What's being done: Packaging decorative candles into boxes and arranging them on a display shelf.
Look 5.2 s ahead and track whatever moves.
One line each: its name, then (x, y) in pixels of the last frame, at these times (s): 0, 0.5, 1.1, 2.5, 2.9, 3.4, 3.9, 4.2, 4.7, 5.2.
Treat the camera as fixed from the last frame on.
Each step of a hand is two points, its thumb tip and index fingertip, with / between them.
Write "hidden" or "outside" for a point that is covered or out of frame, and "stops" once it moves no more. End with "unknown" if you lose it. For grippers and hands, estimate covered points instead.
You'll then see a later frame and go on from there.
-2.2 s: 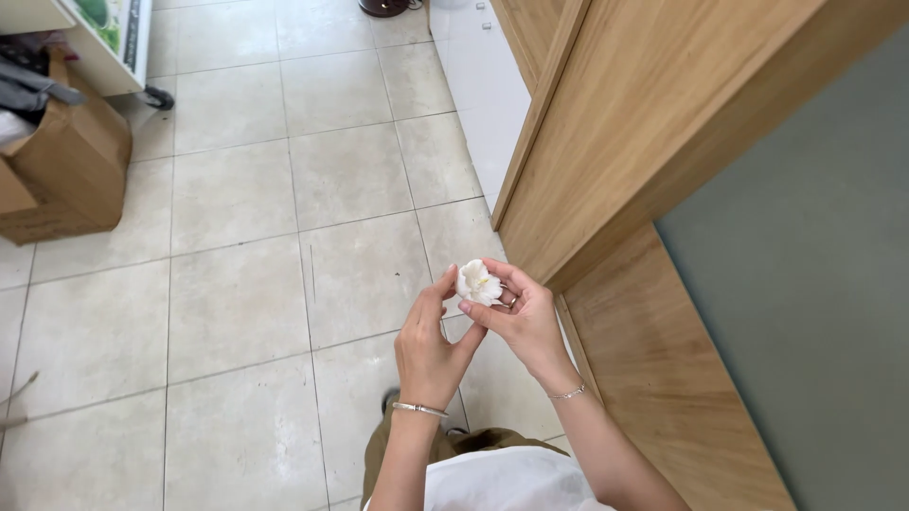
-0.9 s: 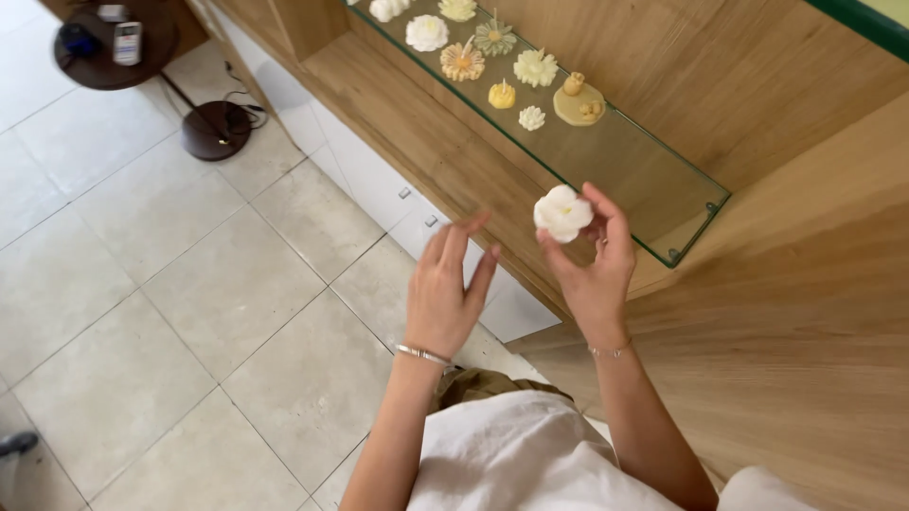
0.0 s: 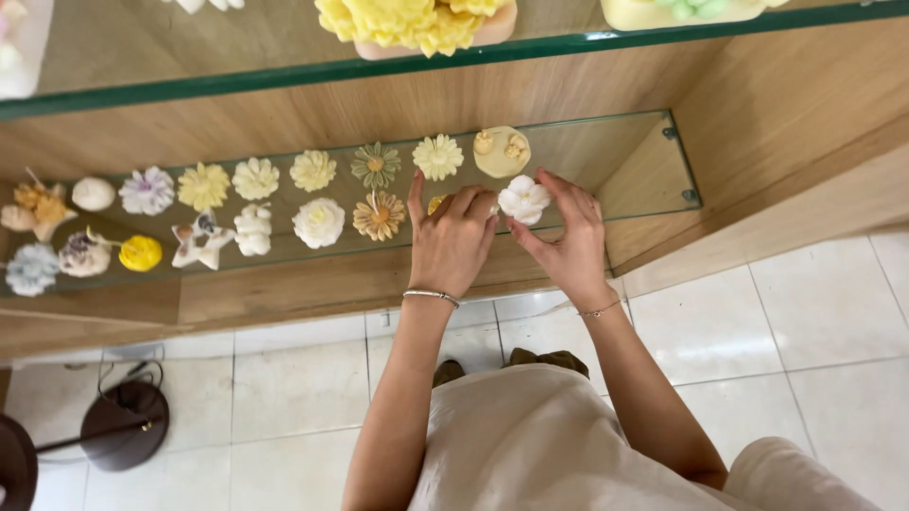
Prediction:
left hand: (490, 217)/(492, 203) (494, 240)/(498, 186) (839, 441)/(878, 395) outside outside outside outside outside outside outside
right hand: (512, 222)/(541, 173) (515, 239)/(576, 180) (847, 428)/(906, 422) outside outside outside outside outside outside outside

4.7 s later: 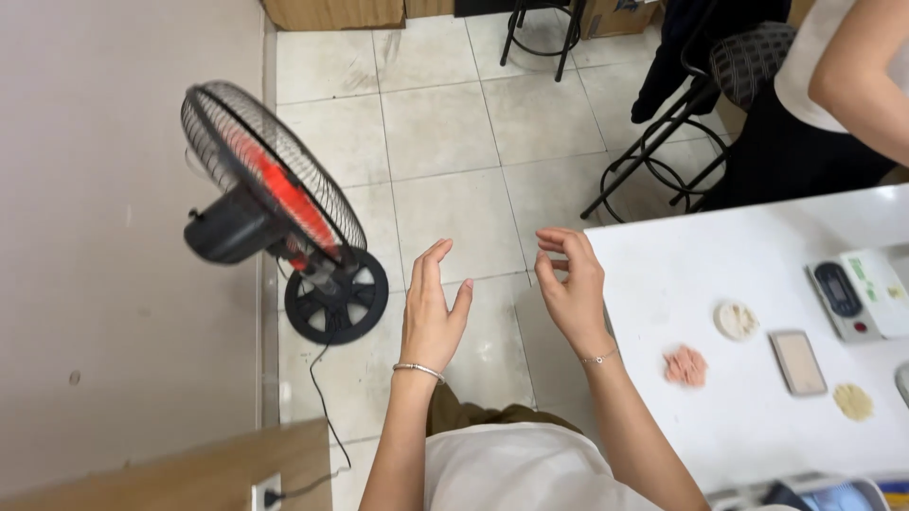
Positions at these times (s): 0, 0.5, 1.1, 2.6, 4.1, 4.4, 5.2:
left hand: (468, 281)/(446, 241) (464, 43)/(458, 11) outside outside outside outside outside
right hand: (542, 253)/(539, 234) (523, 48)/(522, 37) outside outside outside outside outside

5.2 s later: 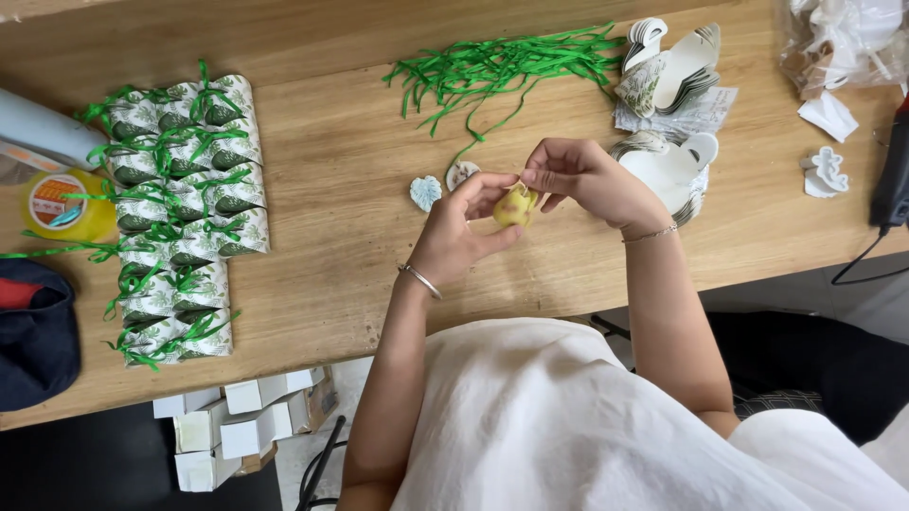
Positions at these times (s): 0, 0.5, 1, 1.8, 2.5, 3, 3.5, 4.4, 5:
yellow tulip-bud candle: (514, 207) (504, 179) (516, 193) (530, 194) (529, 188) (556, 160) (496, 193) outside outside
left hand: (522, 230)/(515, 183) (483, 175)/(512, 170) (482, 189)/(516, 196) (515, 198)/(505, 176) (509, 190)/(507, 169) (527, 171)/(525, 154) (476, 208)/(461, 191) outside outside
right hand: (526, 175)/(527, 181) (555, 145)/(514, 157) (535, 177)/(514, 188) (555, 170)/(523, 177) (553, 165)/(519, 173) (561, 146)/(526, 158) (496, 167)/(466, 184) outside outside

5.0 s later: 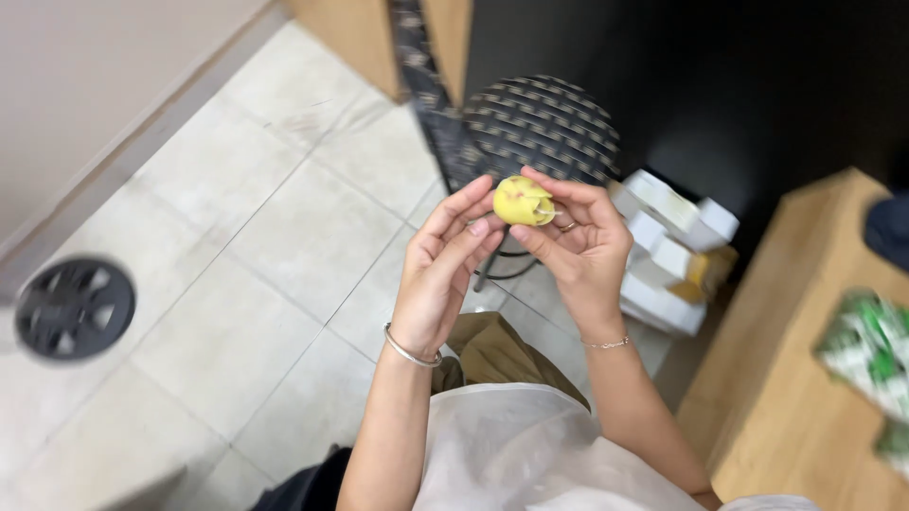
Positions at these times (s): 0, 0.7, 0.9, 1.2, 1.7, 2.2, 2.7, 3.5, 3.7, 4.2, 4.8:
yellow tulip-bud candle: (523, 202) (239, 178) (156, 198) outside outside outside outside outside outside outside hidden
left hand: (480, 223)/(484, 181) (239, 235)/(220, 213) (164, 251)/(148, 231) outside outside outside outside outside outside outside unknown
right hand: (519, 226)/(547, 183) (254, 190)/(232, 162) (172, 212)/(148, 184) outside outside outside outside outside outside outside unknown

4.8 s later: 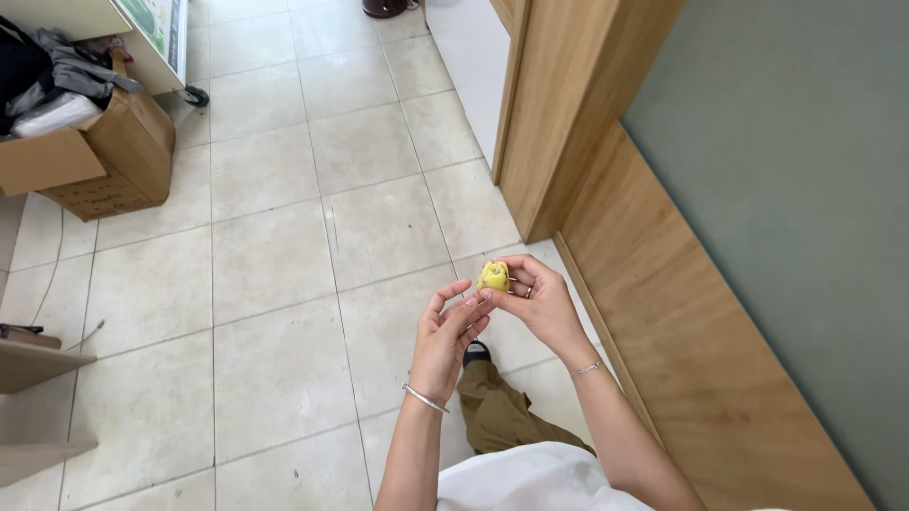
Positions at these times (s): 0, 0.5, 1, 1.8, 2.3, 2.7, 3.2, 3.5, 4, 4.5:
yellow tulip-bud candle: (493, 277) (445, 85) outside outside outside outside outside stops
left hand: (468, 300)/(468, 282) (429, 101)/(431, 101) outside outside outside outside outside outside outside outside
right hand: (489, 291)/(491, 267) (443, 92)/(440, 74) outside outside outside outside outside outside outside outside

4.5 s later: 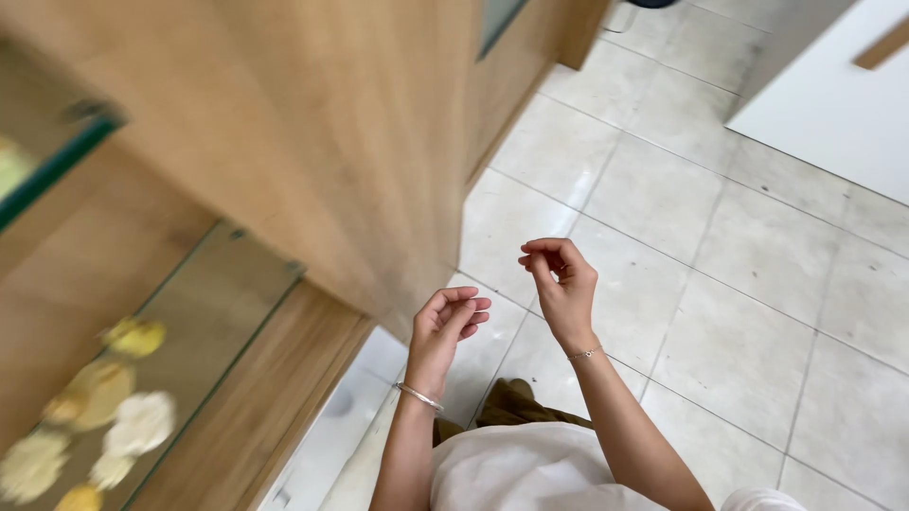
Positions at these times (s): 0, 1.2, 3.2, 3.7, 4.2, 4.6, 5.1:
left hand: (470, 302)/(476, 294) (757, 10)/(757, 15) outside outside outside outside outside
right hand: (537, 251)/(530, 247) (805, 20)/(812, 33) outside unknown

